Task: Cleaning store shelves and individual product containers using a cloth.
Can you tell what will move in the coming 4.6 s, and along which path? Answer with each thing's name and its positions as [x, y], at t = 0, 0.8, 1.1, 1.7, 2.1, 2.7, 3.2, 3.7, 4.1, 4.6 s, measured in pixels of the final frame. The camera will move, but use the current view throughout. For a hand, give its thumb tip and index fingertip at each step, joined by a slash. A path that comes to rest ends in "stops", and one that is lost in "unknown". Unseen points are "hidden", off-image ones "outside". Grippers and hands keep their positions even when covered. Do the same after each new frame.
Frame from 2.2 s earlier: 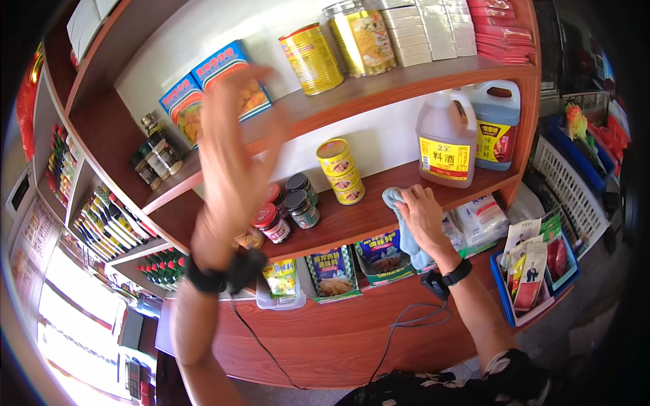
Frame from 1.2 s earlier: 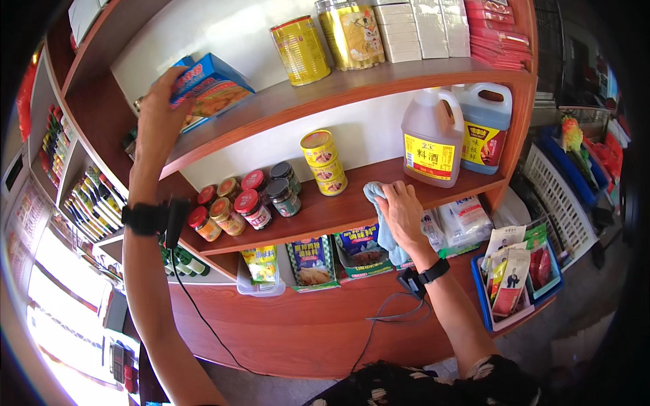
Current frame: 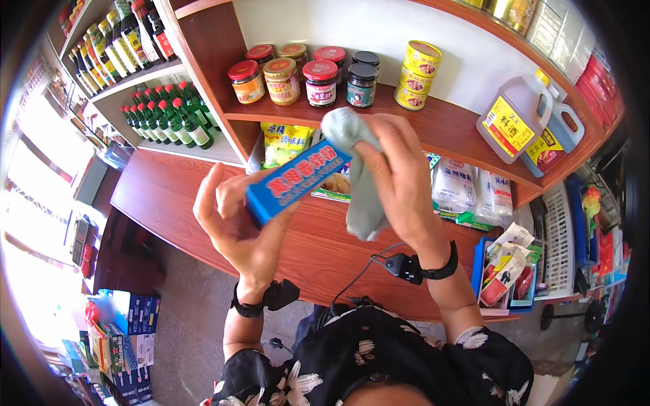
light blue cleaning cloth: [360, 173] [343, 216] [389, 213] [397, 220] [403, 226] [410, 253] [411, 257] [407, 262] [404, 264] [407, 270]
blue frying powder box: [299, 183] [288, 166] [323, 197] [385, 192] [474, 83] outside outside outside stops
left hand: [295, 199]/[217, 162] [227, 148]/[230, 134] [260, 156]/[273, 142] [322, 128]/[331, 112] [362, 42]/[337, 9] outside outside outside outside outside
right hand: [357, 149]/[362, 117] [358, 227]/[344, 206] [397, 196]/[394, 166] [414, 178]/[398, 145] [437, 185]/[414, 156] [426, 224]/[409, 209] [424, 234]/[413, 221] [416, 240]/[406, 228] [413, 243]/[402, 229] [417, 248]/[408, 238]

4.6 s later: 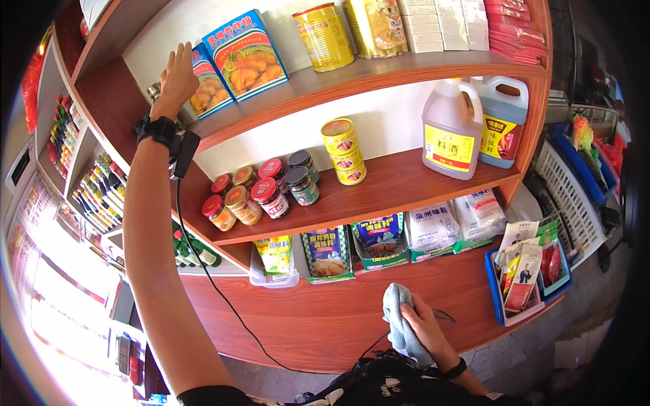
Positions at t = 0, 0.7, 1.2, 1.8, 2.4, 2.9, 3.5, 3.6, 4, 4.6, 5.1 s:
light blue cleaning cloth: [402, 324] [399, 324] [386, 298] [307, 303] [380, 284] [387, 337] [378, 306] [369, 305] [330, 229] [422, 185] [342, 91]
blue frying powder box: [206, 85] [194, 91] [239, 267] [298, 260] [314, 277] [328, 284] [281, 255] [270, 244] [233, 116] [247, 59] [242, 63]
left hand: [189, 69]/[190, 40] [180, 89]/[169, 69] [200, 263]/[167, 233] [248, 248]/[248, 229] [266, 255]/[266, 235] [285, 258]/[277, 229] [252, 257]/[218, 193] [223, 255]/[186, 185] [210, 131]/[211, 105] [233, 59]/[218, 59] [248, 64]/[248, 53]
right hand: [403, 302]/[395, 295] [399, 303]/[392, 297] [384, 289]/[381, 264] [322, 313]/[295, 298] [380, 246]/[362, 229] [370, 277]/[346, 277] [353, 288]/[347, 248] [354, 268]/[348, 233] [305, 199]/[316, 176] [399, 122]/[409, 107] [320, 78]/[322, 54]

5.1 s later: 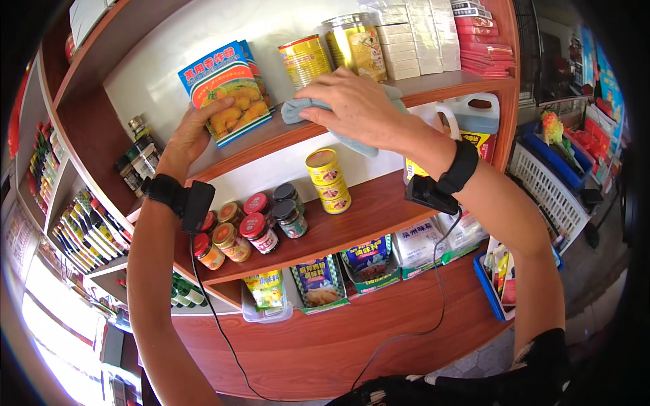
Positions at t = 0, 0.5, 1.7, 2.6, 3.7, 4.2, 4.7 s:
light blue cleaning cloth: [330, 122] [315, 133] [232, 166] [299, 139] [295, 142] [312, 143] [410, 117]
blue frying powder box: [254, 73] [159, 111] [166, 297] [209, 74] hidden hidden hidden
blue frying powder box: [225, 94] [144, 145] [179, 327] [182, 104] [209, 102] [201, 105] [201, 105]
left hand: [232, 96]/[230, 84] [154, 155]/[153, 138] [175, 344]/[171, 322] [181, 98]/[189, 89] [216, 102]/[206, 101] [249, 75]/[196, 49] [338, 64]/[283, 73]
right hand: [309, 109]/[309, 84] [277, 111]/[286, 101] [201, 154]/[194, 143] [273, 114]/[263, 107] [266, 118]/[259, 108] [292, 118]/[282, 108] [393, 79]/[387, 73]

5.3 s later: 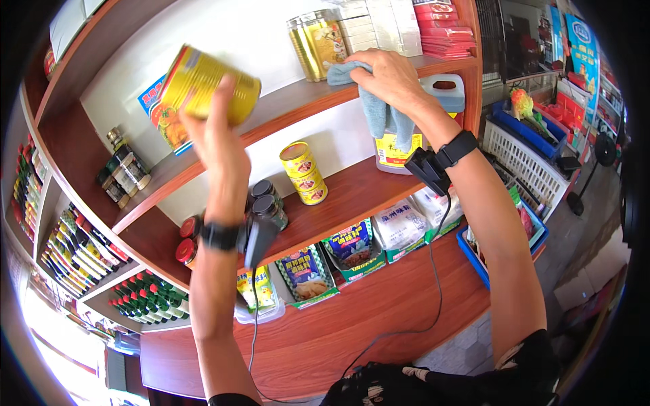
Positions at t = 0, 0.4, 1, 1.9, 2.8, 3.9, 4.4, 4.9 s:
light blue cleaning cloth: [376, 104] [332, 110] [306, 116] [253, 312] [313, 308] [328, 323] [332, 328] [347, 309]
tall yellow tin can: [211, 87] [236, 324] [269, 316] [288, 326] [278, 304] [289, 290] [296, 275] [307, 254]
left hand: [225, 83]/[202, 82] [259, 340]/[214, 291] [281, 322]/[252, 306] [303, 340]/[255, 308] [274, 315]/[260, 289] [310, 313]/[258, 283] [308, 294]/[276, 268] [330, 284]/[279, 237]
right hand: [359, 69]/[353, 60] [295, 88]/[284, 82] [262, 111]/[254, 97] [263, 305]/[241, 293] [298, 346]/[318, 280] [325, 305]/[321, 283] [327, 313]/[322, 298] [342, 296]/[336, 275]

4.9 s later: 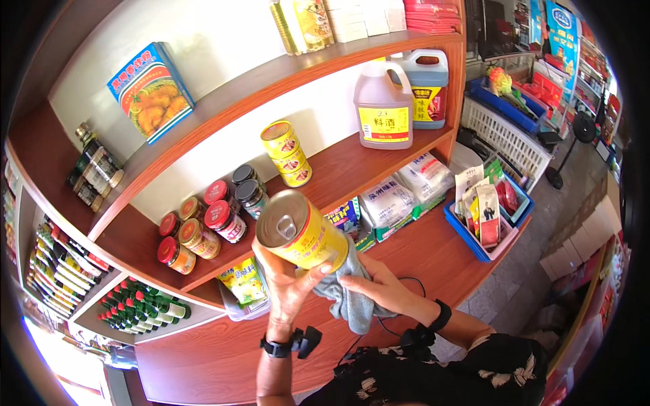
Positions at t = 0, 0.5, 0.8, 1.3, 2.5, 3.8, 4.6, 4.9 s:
light blue cleaning cloth: [349, 288] [345, 265] [359, 269] [422, 100] [285, 108] [178, 146] [163, 180] [148, 136]
tall yellow tin can: [302, 233] [204, 43] [219, 49] [224, 54] stops
black-capped spice shaker: [104, 163] [104, 163] [104, 163] [104, 163] [104, 163] [102, 151] [74, 173] [86, 170]
left hand: [332, 262]/[270, 218] [219, 46]/[176, 39] [235, 55]/[193, 51] [239, 57]/[204, 50] [136, 97]/[113, 81] [115, 147]/[97, 127] [65, 167]/[64, 154] [87, 161]/[83, 141]
right hand: [343, 275]/[333, 253] [350, 269]/[334, 235] [366, 266]/[352, 241] [419, 63]/[423, 36] [236, 79]/[259, 78] [144, 144]/[144, 134] [128, 184]/[125, 174] [99, 112]/[97, 92]

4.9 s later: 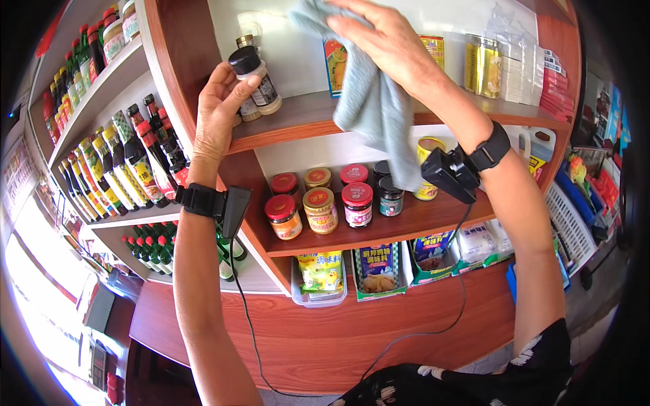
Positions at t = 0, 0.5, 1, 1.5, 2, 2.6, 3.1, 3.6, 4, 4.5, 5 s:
light blue cleaning cloth: [366, 91] [308, 117] [357, 136] [409, 131] [400, 135] [401, 135] [398, 136] [402, 138] [402, 136] [402, 139] [415, 134]
black-capped spice shaker: [256, 80] [267, 82] [250, 77] [283, 62] [301, 74] [302, 73] [314, 71] stops
green oil bottle with gold cap: [248, 45] [248, 45] [248, 45] [248, 45] [248, 45] [248, 45] [248, 45] [244, 77] [240, 80] [261, 68] [234, 111]
left hand: [252, 73]/[247, 53] [274, 92]/[268, 64] [235, 66]/[246, 55] [272, 49]/[276, 42] [289, 59]/[286, 56] [306, 85]/[280, 64] [310, 86]/[297, 70] [246, 33]/[235, 17] [243, 46]/[217, 46] [251, 32]/[237, 30] [170, 48]/[189, 26]
right hand: [325, 33]/[317, 14] [267, 47]/[276, 32] [317, 96]/[307, 77] [382, 92]/[374, 80] [379, 90]/[374, 81] [381, 92]/[372, 81] [380, 89]/[374, 79] [381, 92]/[375, 83] [383, 92]/[376, 82] [383, 91]/[376, 80] [390, 90]/[382, 76]

